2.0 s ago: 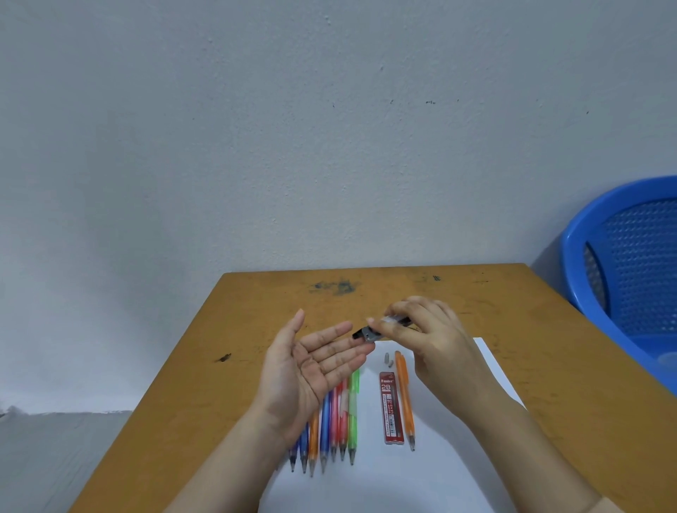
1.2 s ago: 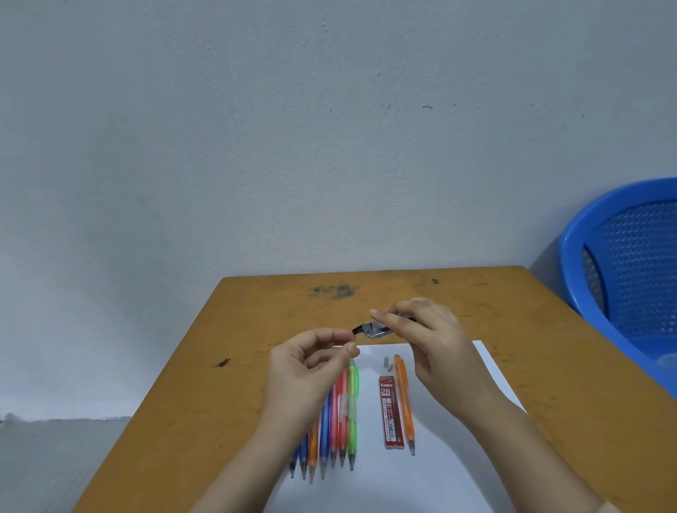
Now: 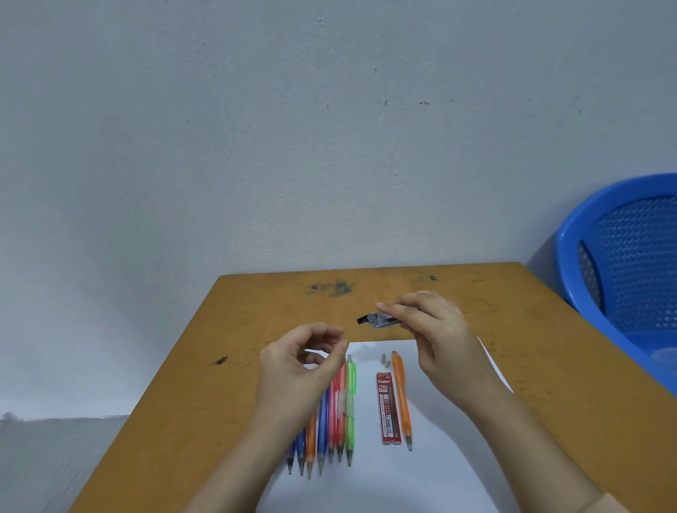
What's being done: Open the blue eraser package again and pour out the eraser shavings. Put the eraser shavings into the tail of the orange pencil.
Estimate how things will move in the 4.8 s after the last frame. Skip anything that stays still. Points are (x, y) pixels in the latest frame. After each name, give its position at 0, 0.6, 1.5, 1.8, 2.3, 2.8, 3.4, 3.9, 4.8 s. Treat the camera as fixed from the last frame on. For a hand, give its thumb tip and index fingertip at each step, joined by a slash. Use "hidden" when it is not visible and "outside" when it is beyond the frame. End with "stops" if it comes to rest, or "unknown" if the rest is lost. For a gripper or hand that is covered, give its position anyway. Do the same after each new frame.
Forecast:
blue pencil lead case: (388, 319) (379, 326) (401, 306) (410, 311) (404, 316) (403, 319) (373, 382) (370, 406) (372, 409)
left hand: (345, 344)/(346, 333) (350, 348)/(352, 339) (333, 341)/(337, 334) (332, 342)/(335, 336) (333, 341)/(335, 335) (330, 340)/(334, 334) stops
right hand: (412, 321)/(381, 301) (400, 329)/(371, 307) (419, 316)/(394, 287) (401, 320)/(400, 270) (395, 321)/(400, 271) (392, 322)/(394, 278) (369, 360)/(368, 339) (366, 378)/(356, 351) (398, 346)/(390, 337)

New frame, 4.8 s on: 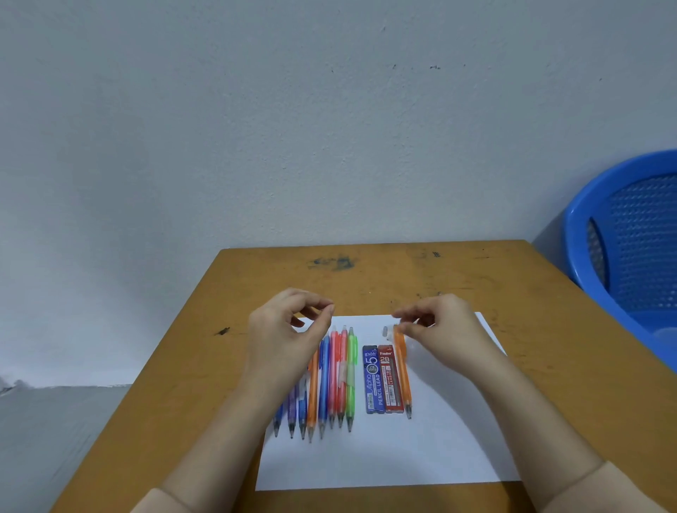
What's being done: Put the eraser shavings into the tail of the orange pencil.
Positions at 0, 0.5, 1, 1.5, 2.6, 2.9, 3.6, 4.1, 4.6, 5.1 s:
orange mechanical pencil: (403, 370) (403, 370) (422, 369) (418, 354) (425, 289) stops
right hand: (400, 319)/(392, 310) (392, 328)/(399, 314) (400, 340)/(398, 323) (396, 325)/(392, 313) (407, 301)/(374, 284) (405, 303)/(374, 287) (407, 301)/(376, 286) (404, 303)/(376, 287) stops

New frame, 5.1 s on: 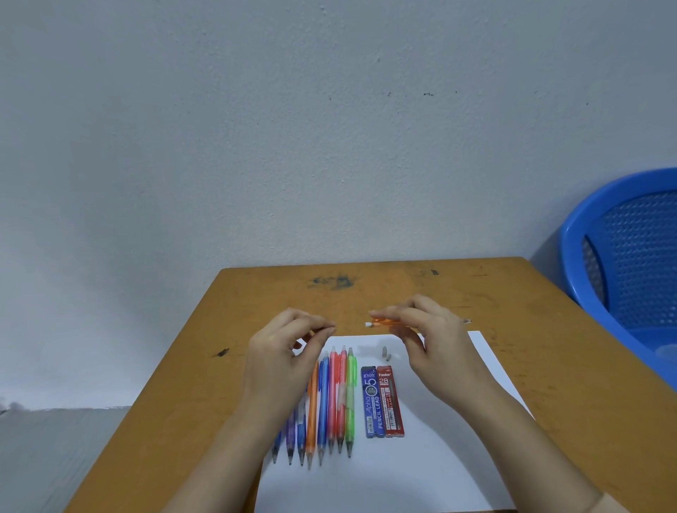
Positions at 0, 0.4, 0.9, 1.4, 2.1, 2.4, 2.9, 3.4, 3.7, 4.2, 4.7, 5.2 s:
orange mechanical pencil: (415, 323) (407, 328) (419, 322) (409, 327) (401, 319) (379, 320) (352, 329) (331, 320) stops
small pencil eraser: (388, 358) (388, 358) (388, 358) (388, 358) (388, 358) (388, 358) (388, 358) (388, 358) hidden hidden hidden (387, 344)
left hand: (332, 330)/(334, 323) (345, 335)/(340, 328) (342, 335)/(338, 306) (354, 344)/(364, 318) (354, 339)/(356, 308) (368, 345)/(361, 312) (355, 340)/(357, 330) (335, 329)/(335, 315) stops
right hand: (399, 325)/(370, 310) (392, 331)/(362, 315) (400, 321)/(375, 305) (391, 325)/(364, 311) (396, 304)/(401, 279) (385, 315)/(398, 294) (384, 321)/(390, 297) (386, 344)/(389, 344) (388, 344)/(387, 349) (388, 350)/(388, 359) (387, 354)/(391, 359) (387, 340)/(390, 341)

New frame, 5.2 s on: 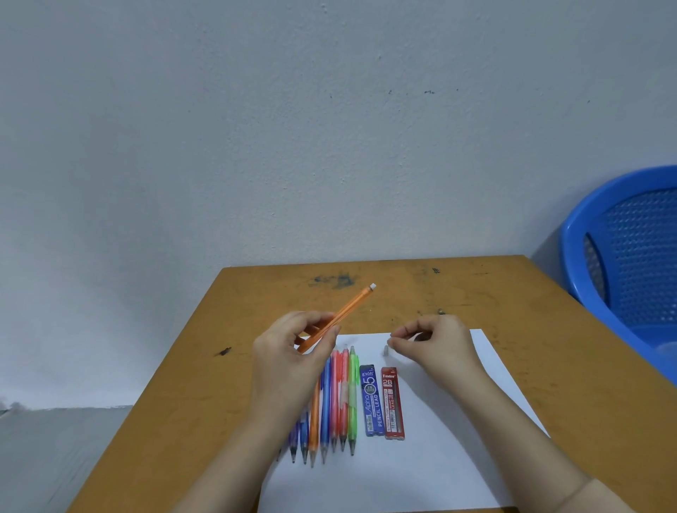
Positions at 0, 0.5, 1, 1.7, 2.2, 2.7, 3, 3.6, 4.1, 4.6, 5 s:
orange mechanical pencil: (334, 320) (335, 324) (342, 328) (342, 327) (337, 325) (334, 321) (335, 322) (335, 325) (340, 327) stops
small pencil eraser: (389, 342) (393, 310) (396, 305) (389, 310) (385, 307) (380, 301) (381, 301) (381, 303) (388, 307) hidden hidden
small clear pencil cap: (386, 351) (386, 351) (386, 351) (386, 351) (386, 351) (386, 351) (384, 351) (389, 317) (396, 303) (393, 307) (392, 308)
right hand: (389, 338)/(391, 339) (392, 313)/(393, 309) (394, 310)/(393, 306) (388, 314)/(390, 306) (393, 323)/(386, 307) (386, 343)/(385, 333) (385, 343)/(382, 342) (389, 318)/(386, 317) (400, 304)/(394, 297) (396, 306)/(391, 302) (391, 309)/(388, 307)

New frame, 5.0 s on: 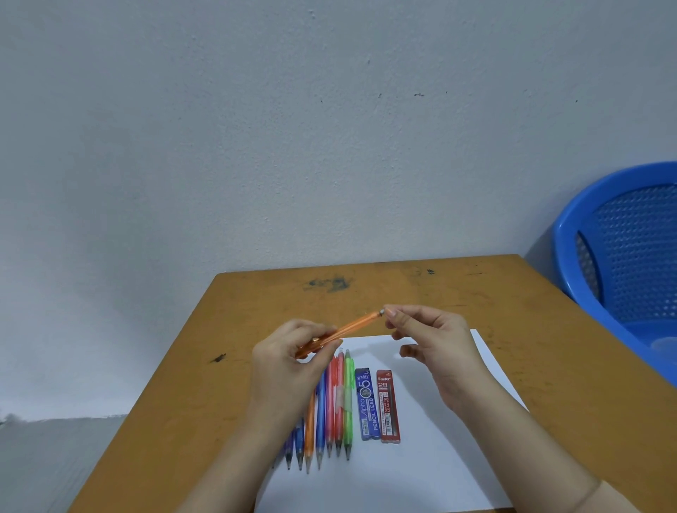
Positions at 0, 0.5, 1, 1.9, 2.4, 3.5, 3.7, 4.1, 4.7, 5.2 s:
orange mechanical pencil: (338, 334) (346, 338) (353, 340) (365, 347) (408, 326) (414, 330) (415, 329) (414, 329) (405, 315) (423, 332)
small clear pencil cap: (384, 311) (392, 308) (395, 302) (408, 316) (447, 290) (460, 299) (461, 298) (460, 299) (445, 279) (429, 278)
left hand: (340, 344)/(336, 327) (348, 347)/(345, 332) (356, 350)/(356, 336) (364, 355)/(364, 340) (373, 361)/(373, 358) (336, 326)/(379, 366) (335, 326)/(378, 365) (333, 325)/(378, 365) (355, 338)/(372, 362) (318, 327)/(317, 333)
right hand: (385, 312)/(381, 310) (381, 313)/(375, 317) (386, 312)/(380, 302) (379, 316)/(372, 300) (443, 275)/(420, 259) (453, 288)/(444, 282) (454, 287)/(441, 280) (454, 288)/(442, 279) (429, 282)/(415, 259) (416, 301)/(427, 270)

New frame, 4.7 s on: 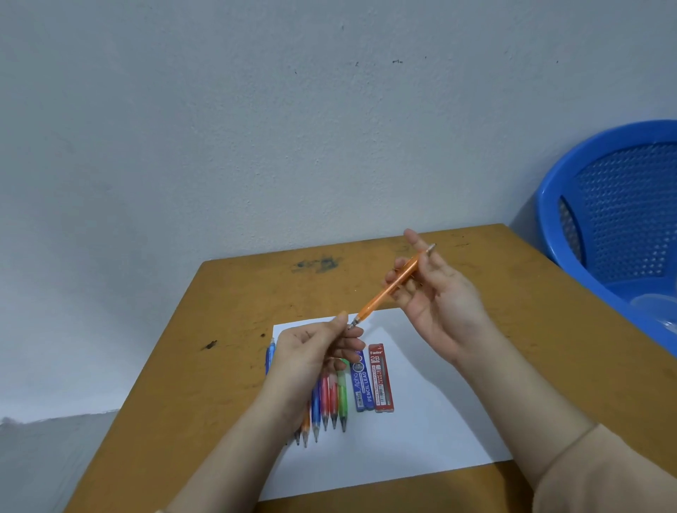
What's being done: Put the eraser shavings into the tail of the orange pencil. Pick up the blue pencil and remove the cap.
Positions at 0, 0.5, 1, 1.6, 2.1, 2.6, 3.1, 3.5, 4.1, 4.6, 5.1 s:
blue pencil lead case: (363, 381) (363, 381) (363, 381) (363, 381) (363, 381) (363, 381) (363, 381) (345, 380) (346, 386) stops
orange mechanical pencil: (391, 287) (410, 303) (436, 318) (425, 298) (426, 299) (427, 308) (427, 319) stops
red pencil lead case: (381, 378) (381, 378) (381, 378) (381, 378) (381, 378) (381, 378) (378, 376) (363, 378) (364, 386) stops
small clear pencil cap: (431, 249) (415, 250) (427, 272) (417, 286) stops
blue mechanical pencil: (270, 358) (270, 358) (270, 358) (270, 358) (270, 358) (270, 358) (270, 358) (270, 358) (270, 358) (270, 358) (260, 377)
left hand: (344, 314)/(362, 337) (307, 307)/(306, 312) (271, 316)/(260, 298) (271, 317)/(259, 303) (270, 317)/(260, 304) (270, 317)/(260, 305) (270, 316)/(260, 304) (269, 316)/(259, 305) (241, 316)/(236, 308) (240, 316)/(235, 307) (240, 309)/(233, 302)
right hand: (415, 253)/(400, 231) (403, 274)/(413, 242) (423, 284)/(426, 267) (421, 292)/(417, 277) (420, 291)/(420, 279) (398, 296)/(394, 281) (375, 383)/(353, 327) (354, 377)/(339, 331) (264, 342)/(258, 319) (253, 386)/(259, 336) (258, 336)/(251, 307)

